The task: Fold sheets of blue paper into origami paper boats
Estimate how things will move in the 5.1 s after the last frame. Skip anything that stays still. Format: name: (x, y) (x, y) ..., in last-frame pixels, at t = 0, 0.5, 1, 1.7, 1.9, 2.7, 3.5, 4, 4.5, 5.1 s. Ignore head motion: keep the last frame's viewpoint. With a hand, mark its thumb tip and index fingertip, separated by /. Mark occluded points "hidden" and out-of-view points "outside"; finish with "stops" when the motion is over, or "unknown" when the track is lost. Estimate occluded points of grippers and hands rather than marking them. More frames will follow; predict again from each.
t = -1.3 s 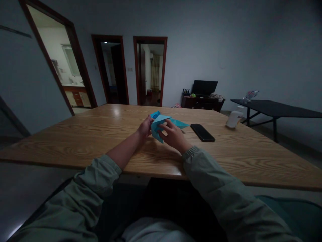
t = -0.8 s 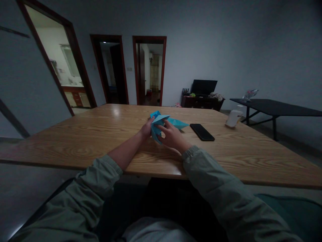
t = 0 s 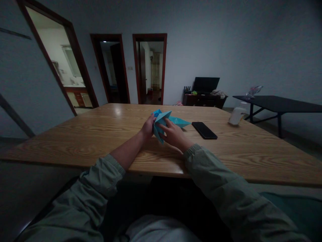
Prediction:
left hand: (154, 113)/(165, 119) (157, 115)/(164, 117) (155, 114)/(164, 117) (156, 115)/(164, 118) (156, 114)/(164, 117) (159, 116)/(162, 120) (158, 116)/(159, 120) (158, 117)/(160, 120) stops
right hand: (160, 133)/(156, 125) (159, 133)/(156, 125) (158, 133)/(157, 121) (159, 132)/(159, 120) (160, 131)/(160, 120) (162, 128)/(160, 122) (162, 127)/(160, 120) (163, 125)/(163, 118) (161, 130)/(161, 120) (163, 132)/(162, 121)

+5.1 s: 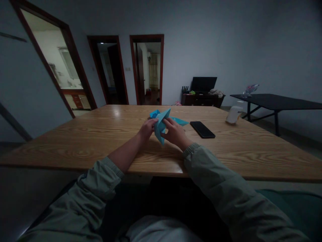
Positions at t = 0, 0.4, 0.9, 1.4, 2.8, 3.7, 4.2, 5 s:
right hand: (161, 132)/(160, 121) (162, 130)/(161, 122) (169, 121)/(167, 121) (161, 123)/(159, 122) (168, 117)/(168, 114) (159, 127)/(158, 117) (157, 129)/(157, 120) (158, 128)/(157, 121)

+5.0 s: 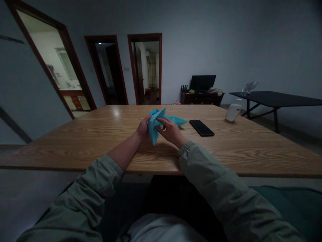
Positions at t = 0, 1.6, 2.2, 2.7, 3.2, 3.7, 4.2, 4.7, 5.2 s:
light blue origami paper boat: (154, 126) (156, 127) (156, 125) (156, 126) (155, 125) (156, 125) (156, 125) (150, 120) (155, 121)
right hand: (157, 127)/(156, 120) (157, 134)/(156, 123) (158, 129)/(157, 123) (158, 128)/(158, 124) (158, 127)/(158, 118) (158, 126)/(158, 123) (158, 126)/(159, 126) (153, 132)/(155, 127) (168, 126)/(165, 124)

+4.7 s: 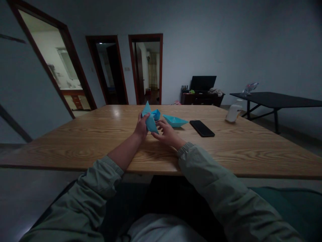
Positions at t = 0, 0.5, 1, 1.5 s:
left hand: (149, 113)/(147, 113) (143, 114)/(144, 112) (139, 120)/(138, 120) (133, 116)/(132, 115)
right hand: (154, 132)/(155, 127) (168, 126)/(166, 124) (177, 122)/(176, 117) (181, 122)/(180, 117)

